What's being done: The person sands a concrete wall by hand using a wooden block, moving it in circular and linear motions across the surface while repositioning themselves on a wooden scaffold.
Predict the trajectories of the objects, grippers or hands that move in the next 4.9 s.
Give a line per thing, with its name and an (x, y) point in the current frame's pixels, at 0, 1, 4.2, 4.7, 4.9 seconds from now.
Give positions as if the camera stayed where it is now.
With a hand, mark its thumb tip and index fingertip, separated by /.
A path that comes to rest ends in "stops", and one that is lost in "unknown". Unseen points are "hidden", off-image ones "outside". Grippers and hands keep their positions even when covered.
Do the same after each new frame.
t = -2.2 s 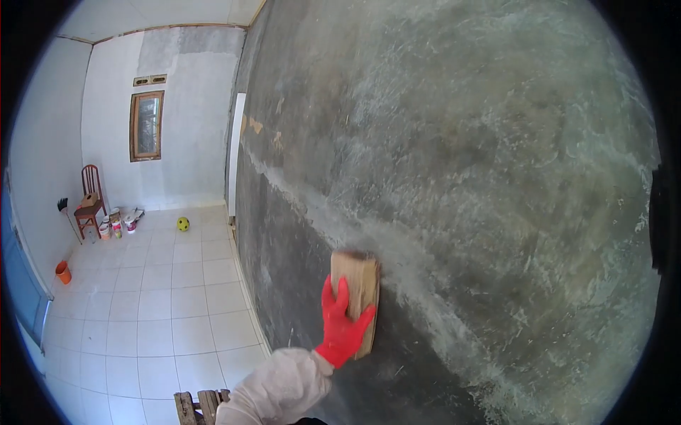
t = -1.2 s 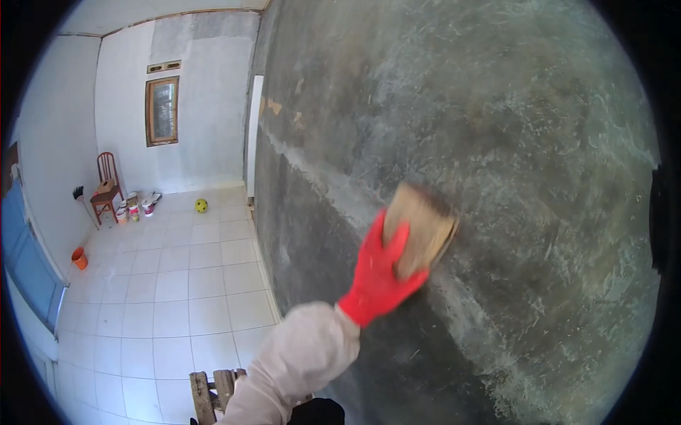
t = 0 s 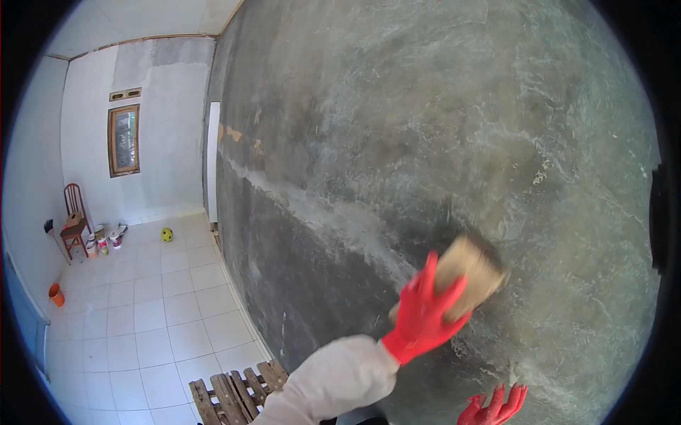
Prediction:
wooden sanding block: (455, 285) (471, 304) hidden hidden hidden
left hand: (462, 312)/(461, 276) (480, 325)/(485, 290) unknown
right hand: (480, 393)/(501, 384) (479, 423)/(497, 412) unknown

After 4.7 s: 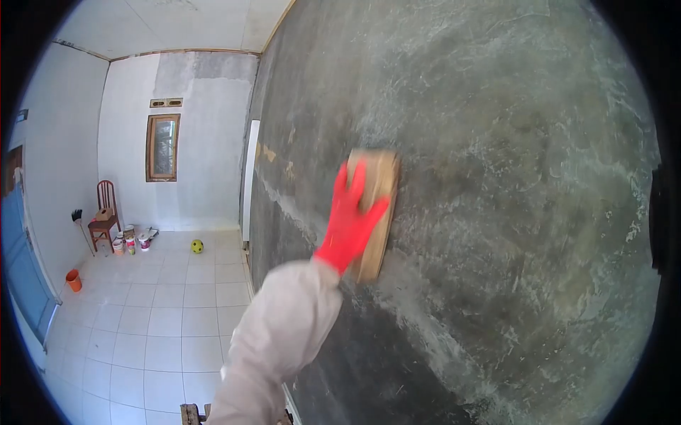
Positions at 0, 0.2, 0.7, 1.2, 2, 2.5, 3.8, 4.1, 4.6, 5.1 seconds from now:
wooden sanding block: hidden hidden (427, 211) (450, 413) hidden hidden hidden hidden hidden (580, 338)

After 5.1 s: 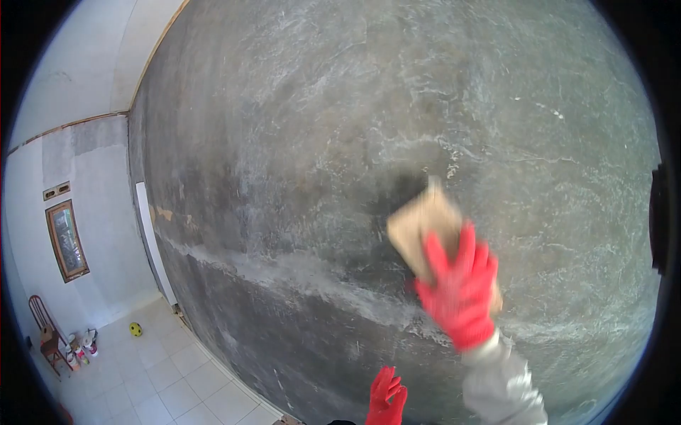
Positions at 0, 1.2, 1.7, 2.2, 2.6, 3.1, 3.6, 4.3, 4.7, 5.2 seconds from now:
wooden sanding block: (441, 246) (352, 256) (361, 252) (434, 276) (374, 118) (348, 195) (284, 277) (256, 258) (256, 238) (292, 181)
left hand: (396, 389)/(386, 371) (390, 370)/(359, 349) (405, 281)/(352, 261) (443, 314)/(433, 276) (398, 141)/(353, 104) (367, 220)/(334, 183) (300, 285)/(268, 267) (265, 255)/(238, 243) (266, 239)/(240, 224) (307, 191)/(275, 161)
right hand: (425, 280)/(429, 231) (348, 292)/(339, 243) (400, 263)/(397, 227) (552, 130)/(552, 115) (553, 135)/(548, 120) (552, 134)/(547, 120) (551, 128)/(548, 114) (548, 132)/(546, 122) (548, 133)/(545, 122) (553, 134)/(551, 122)

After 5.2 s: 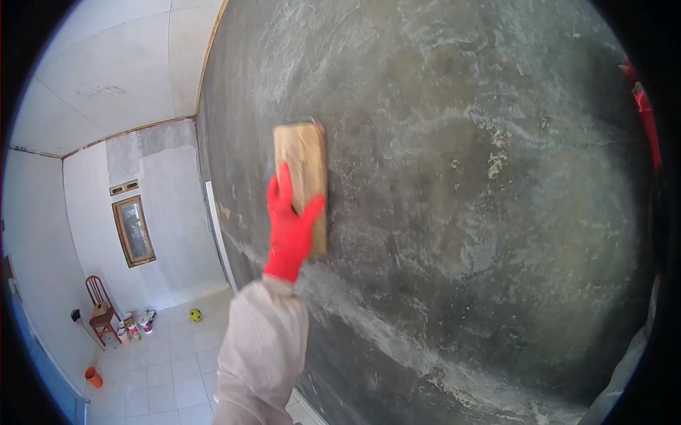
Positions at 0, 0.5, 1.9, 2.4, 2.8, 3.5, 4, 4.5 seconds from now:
wooden sanding block: (302, 185) (299, 186) (513, 332) hidden hidden hidden hidden hidden
left hand: (321, 197)/(283, 163) (314, 185)/(277, 160) (528, 361)/(518, 313) unknown

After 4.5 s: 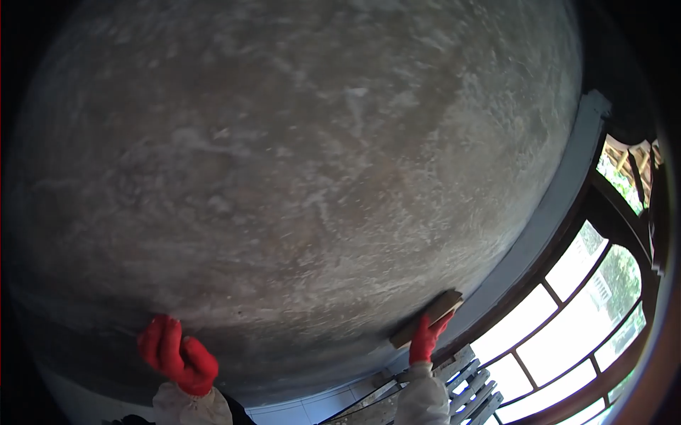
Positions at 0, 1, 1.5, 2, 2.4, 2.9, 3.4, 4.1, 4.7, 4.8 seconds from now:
wooden sanding block: (428, 318) (455, 236) (382, 295) (308, 352) (281, 336) (238, 267) (221, 351) (183, 315) (128, 331) (68, 276)
left hand: (184, 339)/(168, 317) (143, 341)/(125, 317) (149, 348)/(130, 321) (83, 338)/(74, 320) (82, 332)/(73, 312) (79, 340)/(70, 317) (78, 337)/(74, 317) (103, 378)/(101, 365) (149, 417)/(143, 407) (145, 417)/(136, 405)
right hand: (426, 312)/(451, 307) (422, 243)/(492, 216) (353, 295)/(425, 271) (295, 350)/(342, 343) (267, 324)/(324, 318) (220, 241)/(296, 192) (195, 332)/(236, 330) (158, 305)/(181, 282) (122, 331)/(108, 320) (77, 286)/(41, 236)

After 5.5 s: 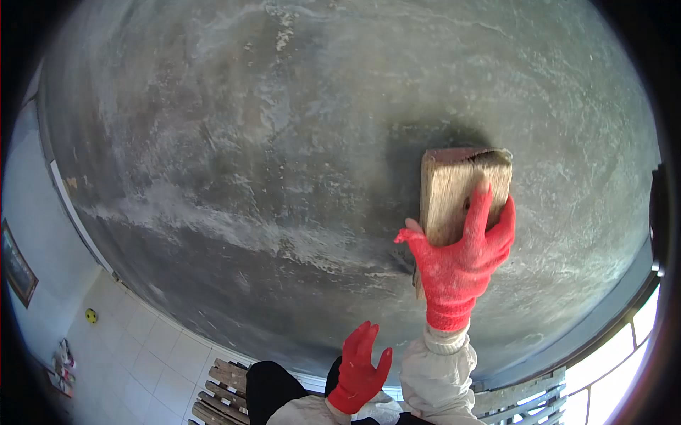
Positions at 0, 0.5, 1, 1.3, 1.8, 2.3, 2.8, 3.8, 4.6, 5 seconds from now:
wooden sanding block: (461, 212) (413, 273) (381, 309) (388, 196) (372, 228) (348, 261) (328, 301) (276, 220) (273, 298) (197, 179)
left hand: (388, 350)/(376, 326) (403, 314)/(383, 291) (399, 323)/(365, 313) (412, 252)/(372, 224) (393, 262)/(361, 237) (371, 287)/(334, 266) (350, 313)/(318, 299) (306, 248)/(257, 222) (298, 305)/(265, 291) (233, 202)/(178, 178)
right hand: (405, 226)/(484, 179) (372, 287)/(430, 258) (388, 338)/(400, 306) (469, 310)/(485, 286) (487, 302)/(496, 279) (459, 305)/(468, 286) (440, 307)/(448, 288) (446, 301)/(456, 285) (422, 287)/(433, 270) (424, 278)/(438, 261)

